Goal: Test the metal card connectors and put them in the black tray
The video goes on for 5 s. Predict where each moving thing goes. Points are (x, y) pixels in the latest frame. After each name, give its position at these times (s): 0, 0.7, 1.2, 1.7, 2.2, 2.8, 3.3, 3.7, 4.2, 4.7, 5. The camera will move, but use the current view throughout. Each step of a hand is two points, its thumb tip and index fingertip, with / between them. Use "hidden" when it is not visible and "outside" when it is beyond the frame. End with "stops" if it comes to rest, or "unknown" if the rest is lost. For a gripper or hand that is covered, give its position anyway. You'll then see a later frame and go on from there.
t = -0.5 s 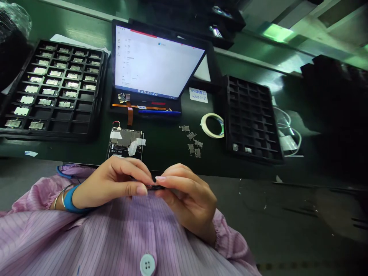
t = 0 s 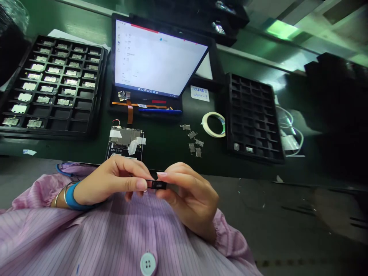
small black memory card: (158, 185) (154, 178) (148, 164) (161, 142) (161, 143) (162, 145) (162, 147) (163, 146) (151, 170) hidden hidden
metal card connector: (64, 102) (64, 102) (64, 102) (54, 100) (56, 100) (81, 141) (132, 172) (134, 175) (136, 174) (133, 168) (131, 164)
left hand: (149, 185)/(152, 188) (154, 177)/(148, 181) (145, 170)/(152, 168) (62, 107)/(64, 99) (64, 106)/(61, 101) (83, 137)/(80, 130) (137, 182)/(145, 166) (138, 186)/(148, 163) (140, 183)/(148, 162) (137, 174)/(143, 157) (136, 174)/(139, 155)
right hand: (158, 193)/(158, 177) (151, 187)/(152, 172) (152, 166)/(149, 167) (160, 145)/(160, 142) (159, 145)/(160, 143) (161, 147)/(161, 145) (162, 147)/(162, 146) (161, 147)/(162, 146) (157, 171)/(157, 171) (179, 97)/(177, 72) (171, 94)/(167, 71)

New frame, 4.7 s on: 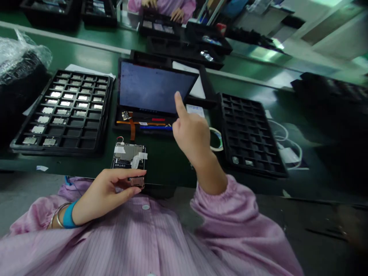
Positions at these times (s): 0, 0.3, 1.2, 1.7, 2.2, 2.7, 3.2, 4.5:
small black memory card: hidden hidden (151, 179) (151, 182) (151, 183) (151, 185) (151, 188) hidden
metal card connector: (136, 182) (134, 178) (138, 183) (138, 186) (138, 187) (138, 189) (140, 190) (153, 173)
left hand: (140, 188)/(145, 172) (139, 188)/(142, 169) (141, 192)/(150, 173) (142, 196)/(151, 176) (142, 198)/(151, 178) (143, 199)/(152, 180) (143, 200)/(153, 180) (139, 176)/(146, 152)
right hand: (175, 118)/(172, 98) (169, 114)/(165, 96) (156, 179)/(156, 178) (155, 183)/(157, 183) (156, 184)/(157, 185) (154, 186)/(157, 186) (153, 187)/(157, 198) (158, 166)/(157, 168)

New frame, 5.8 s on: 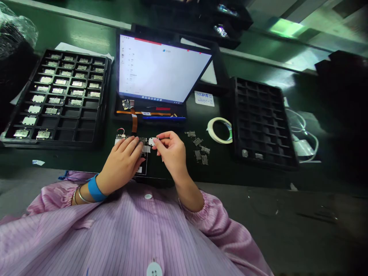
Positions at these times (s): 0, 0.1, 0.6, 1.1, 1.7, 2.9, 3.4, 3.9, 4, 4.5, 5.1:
metal card connector: (152, 142) (151, 142) (152, 142) (154, 142) (161, 139) (159, 143) stops
left hand: (143, 157)/(144, 144) (143, 157)/(145, 144) (143, 156)/(149, 143) (143, 160)/(145, 143) (157, 148)/(159, 138) (156, 144)/(157, 145) (154, 142)/(157, 144) (158, 143)/(158, 143) stops
right hand: (153, 137)/(158, 138) (153, 138)/(157, 139) (152, 138)/(157, 139) (160, 138)/(161, 136) (165, 138)/(163, 135) (161, 139)/(162, 147) (160, 146)/(154, 143) (162, 141)/(157, 145) stops

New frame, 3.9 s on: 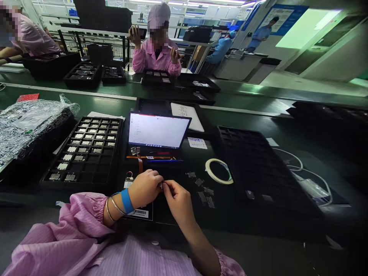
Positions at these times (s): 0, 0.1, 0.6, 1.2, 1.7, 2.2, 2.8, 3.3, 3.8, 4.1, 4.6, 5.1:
right hand: (164, 183)/(161, 187) (164, 183)/(160, 186) (164, 184)/(160, 187) (164, 184)/(160, 187) (164, 183)/(160, 187) (164, 183)/(161, 188) (166, 181)/(164, 184) (157, 151)/(155, 136) (173, 149)/(190, 134) (173, 149)/(177, 138) stops

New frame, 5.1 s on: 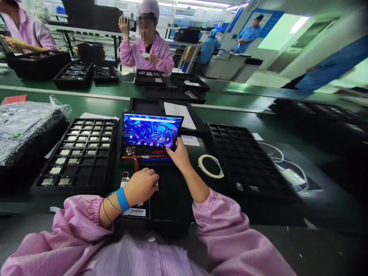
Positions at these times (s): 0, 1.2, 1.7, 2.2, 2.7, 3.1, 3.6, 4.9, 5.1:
right hand: (167, 148)/(171, 138) (155, 145)/(163, 127) (155, 146)/(154, 140) (157, 145)/(157, 137) (162, 144)/(160, 137) (154, 149)/(151, 137) (152, 149)/(159, 131) (158, 191)/(155, 182) (160, 192)/(157, 182)

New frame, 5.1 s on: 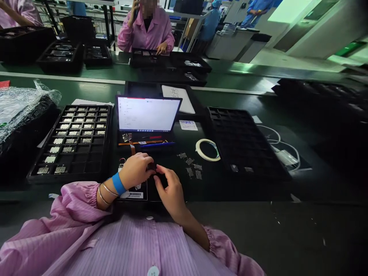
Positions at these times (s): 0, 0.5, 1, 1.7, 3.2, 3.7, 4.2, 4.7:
small black memory card: hidden hidden hidden hidden hidden hidden (177, 168) (187, 167)
metal card connector: (152, 166) (145, 162) (140, 168) (148, 168) (153, 188) (151, 193) (151, 175) (166, 173)
left hand: (151, 170)/(153, 166) (140, 160)/(146, 158) (136, 174)/(138, 173) (139, 180)/(144, 172) (152, 188)/(159, 178) (150, 193)/(155, 184) (153, 181)/(154, 172) (167, 166)/(171, 171)
right hand: (157, 176)/(155, 166) (155, 173)/(146, 169) (155, 172)/(144, 170) (150, 173)/(144, 155) (153, 183)/(155, 191) (152, 189)/(152, 196) (180, 167)/(178, 172) (190, 167)/(188, 171)

